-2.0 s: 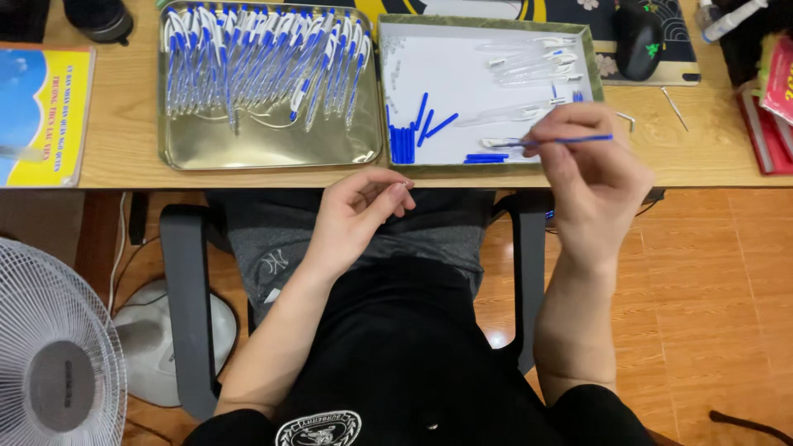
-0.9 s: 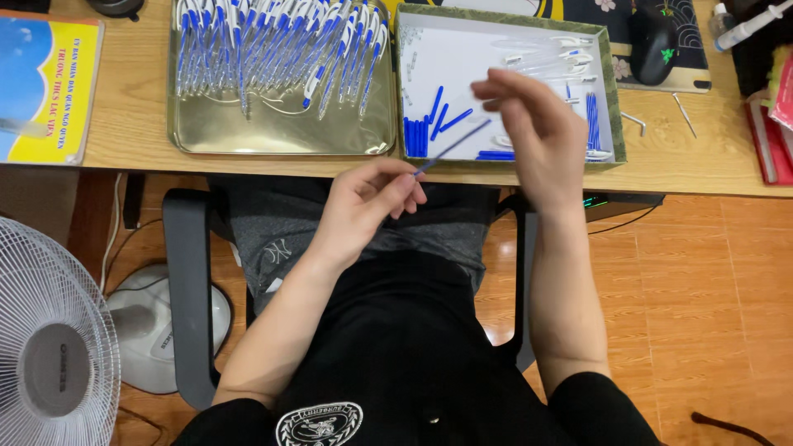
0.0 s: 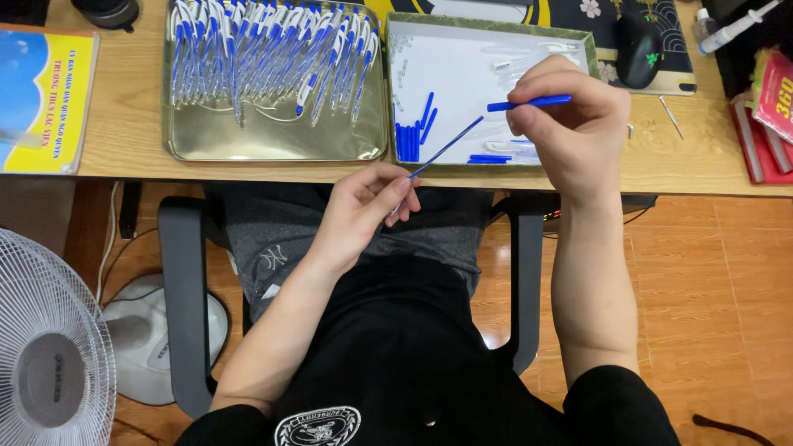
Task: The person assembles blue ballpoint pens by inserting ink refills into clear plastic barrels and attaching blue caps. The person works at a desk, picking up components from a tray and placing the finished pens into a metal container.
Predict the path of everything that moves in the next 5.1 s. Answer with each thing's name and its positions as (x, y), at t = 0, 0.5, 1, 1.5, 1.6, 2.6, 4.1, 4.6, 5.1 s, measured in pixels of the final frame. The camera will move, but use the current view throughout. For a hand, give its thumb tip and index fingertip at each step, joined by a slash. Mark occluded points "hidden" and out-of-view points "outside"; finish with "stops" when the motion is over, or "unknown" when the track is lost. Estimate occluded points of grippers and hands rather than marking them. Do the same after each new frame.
clear pen barrel with white clip: (396, 207) (394, 208) (400, 191) (392, 231) (391, 233) (388, 227) (394, 178) (398, 182) (389, 185)
thin blue ink refill: (444, 150) (442, 152) (449, 164) (434, 170) (433, 170) hidden hidden hidden hidden
blue pen cap tube: (529, 103) (522, 116) (526, 128) (472, 121) (470, 120) hidden hidden hidden hidden
left hand: (408, 183)/(418, 185) (406, 183)/(416, 185) (408, 189)/(417, 187) (415, 192)/(431, 200) (415, 193)/(431, 201) (393, 172)/(418, 168) (382, 168)/(376, 121) (389, 177)/(376, 116) (396, 190)/(320, 114)
right hand: (507, 110)/(514, 98) (499, 123)/(507, 115) (501, 136)/(508, 130) (461, 129)/(501, 88) (461, 127)/(496, 97) (425, 183)/(399, 176) (415, 197)/(412, 224) (413, 200)/(416, 230) (407, 211)/(410, 242)

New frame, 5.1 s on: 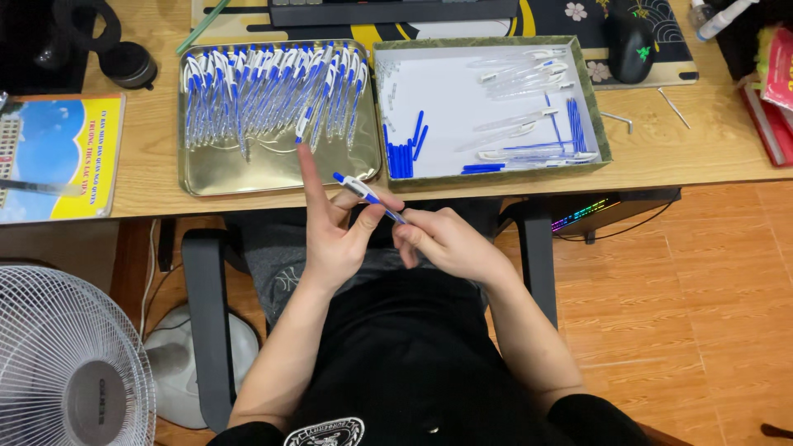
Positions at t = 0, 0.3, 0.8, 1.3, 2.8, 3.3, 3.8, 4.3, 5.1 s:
clear pen barrel with white clip: (377, 203) (379, 216) (254, 136) hidden hidden hidden hidden hidden hidden
clear pen barrel with white clip: hidden hidden hidden hidden (354, 188) (354, 192) (391, 211) (419, 223) (385, 197)
left hand: (385, 208)/(306, 145) (384, 218)/(352, 156) (248, 104)/(239, 98) (358, 77)/(348, 73) (365, 184)/(360, 143) (375, 185)/(382, 173) (408, 207)/(415, 198) (418, 223)/(428, 217) (389, 199)/(393, 192)
right hand: (397, 226)/(405, 255) (389, 240)/(397, 265) (392, 235)/(377, 235) (397, 239)/(406, 252) (406, 78)/(393, 68) (406, 109)/(407, 100) (423, 203)/(417, 199) (418, 223)/(406, 204) (567, 116)/(573, 106)

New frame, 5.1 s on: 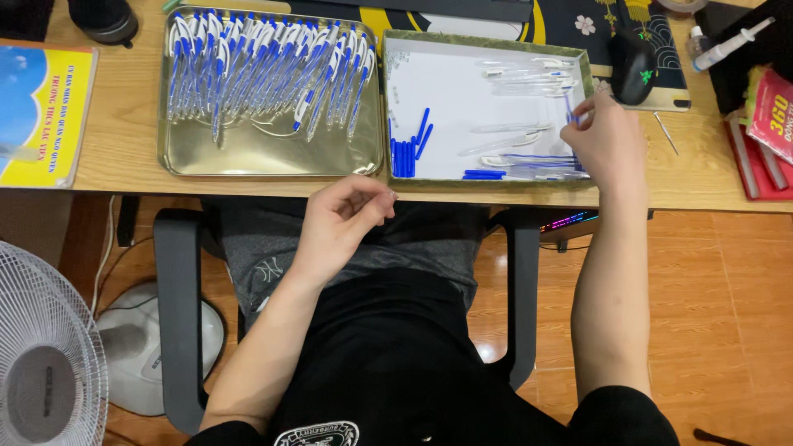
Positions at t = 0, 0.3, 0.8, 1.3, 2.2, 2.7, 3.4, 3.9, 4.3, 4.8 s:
clear pen barrel with white clip: (387, 196) (371, 205) (370, 214) (375, 209) (349, 189) (341, 189) (350, 199) (352, 201) (356, 201) (364, 200)
thin blue ink refill: hidden (586, 103) (463, 192) (471, 189) (389, 150) (387, 152) (379, 183) hidden hidden hidden
blue pen cap tube: (424, 140) (424, 140) (424, 140) (424, 140) (424, 140) (408, 134) (407, 160) (402, 170) (397, 176) (393, 182)
left hand: (391, 199)/(395, 191) (394, 203)/(402, 192) (405, 210)/(408, 198) (405, 203)/(410, 195) (372, 178)/(374, 160) (372, 176)/(369, 160) (381, 190)/(381, 173) stops
right hand: (570, 130)/(576, 120) (590, 88)/(578, 77) (454, 197)/(451, 184) (462, 192)/(458, 181) (420, 110)/(438, 121) (403, 124)/(417, 126) (404, 163)/(408, 135) (400, 175)/(408, 155) (399, 181)/(415, 157) (396, 188)/(402, 170)

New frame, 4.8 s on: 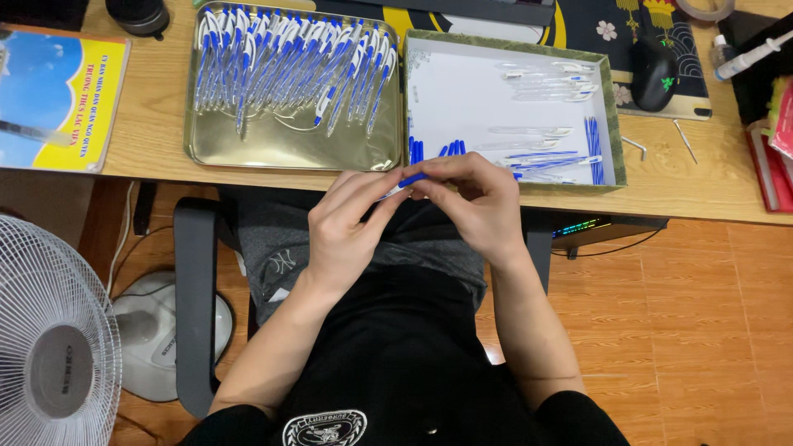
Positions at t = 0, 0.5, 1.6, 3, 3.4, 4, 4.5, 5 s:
clear pen barrel with white clip: hidden hidden hidden hidden hidden (326, 94) (350, 187) (416, 210)
left hand: (403, 187)/(404, 172) (406, 191)/(403, 153) (372, 196)/(371, 164) (391, 64)/(383, 57) (501, 125)/(502, 122) (376, 150)/(306, 53) (376, 214)/(377, 129) (426, 205)/(447, 206)
right hand: (415, 186)/(422, 168) (413, 207)/(402, 185) (380, 234)/(382, 233) (392, 248)/(379, 238) (404, 258)/(395, 248) (423, 85)/(417, 79) (433, 95)/(433, 81) (459, 193)/(467, 188)

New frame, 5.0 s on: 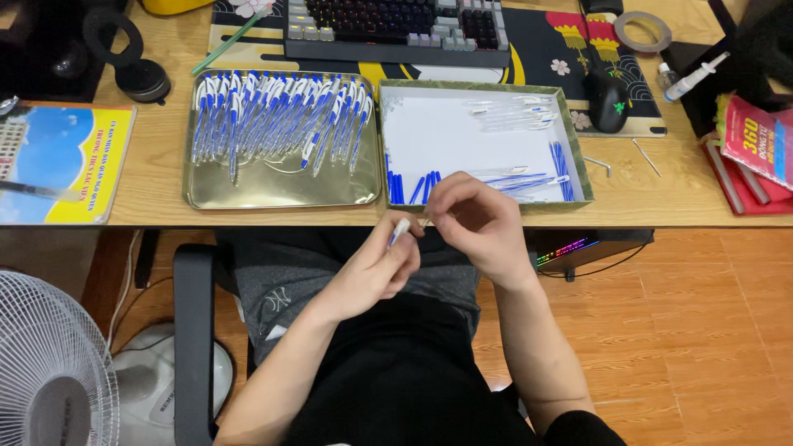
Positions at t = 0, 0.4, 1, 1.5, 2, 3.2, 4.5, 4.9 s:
clear pen barrel with white clip: (396, 237) (404, 238) (390, 241) (377, 243) (379, 240) (399, 256) (364, 236) (366, 233)
thin blue ink refill: hidden hidden hidden hidden (579, 93) (459, 241) (414, 204) (402, 208)
blue pen cap tube: hidden hidden hidden hidden hidden hidden (466, 166) (442, 178)
left hand: (404, 231)/(424, 232) (406, 235)/(428, 230) (391, 225)/(413, 227) (396, 233)/(416, 229) (399, 233)/(410, 238) (426, 254)/(434, 247) (390, 224)/(396, 219) (389, 226)/(395, 212)
right hand: (430, 217)/(437, 212) (417, 219)/(421, 215) (519, 127)/(531, 135) (551, 165)/(568, 156) (577, 115)/(581, 115) (495, 221)/(444, 175) (455, 176)/(465, 157) (422, 190)/(434, 172)

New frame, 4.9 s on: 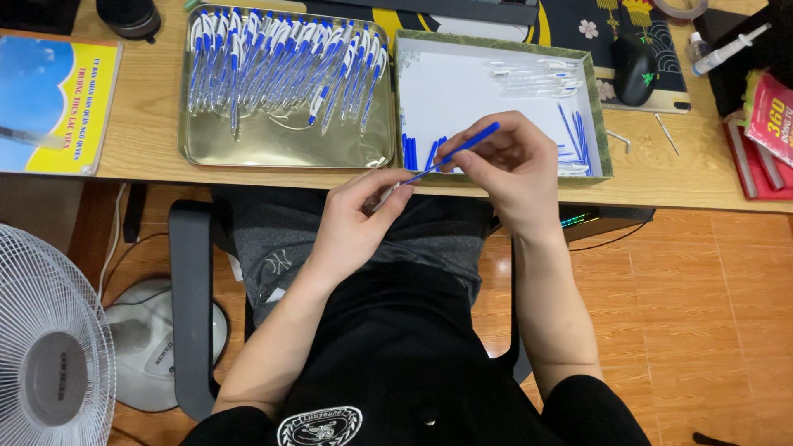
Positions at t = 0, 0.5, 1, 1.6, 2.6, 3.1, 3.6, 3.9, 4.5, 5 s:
clear pen barrel with white clip: (382, 198) (408, 200) (411, 202) (387, 215) (403, 174) (419, 179) (418, 180) (406, 181) (228, 228) (315, 154)
blue pen cap tube: (471, 142) (436, 153) (443, 158) hidden (344, 155) (347, 158) (350, 161) (294, 162) (118, 165) (254, 98)
left hand: (407, 192)/(414, 177) (410, 201)/(423, 163) (412, 204)/(426, 170) (399, 192)/(409, 159) (386, 171)/(328, 108) (383, 176)/(361, 129) (395, 184)/(350, 123) (396, 183)/(321, 113) (223, 247)/(228, 208) (333, 163)/(334, 131)
right hand: (449, 154)/(463, 135) (431, 165)/(451, 122) (442, 163)/(453, 132) (433, 192)/(404, 171) (441, 191)/(443, 182) (456, 194)/(464, 186) (456, 192)/(464, 183) (441, 199)/(449, 191) (462, 183)/(458, 158) (452, 185)/(444, 170)

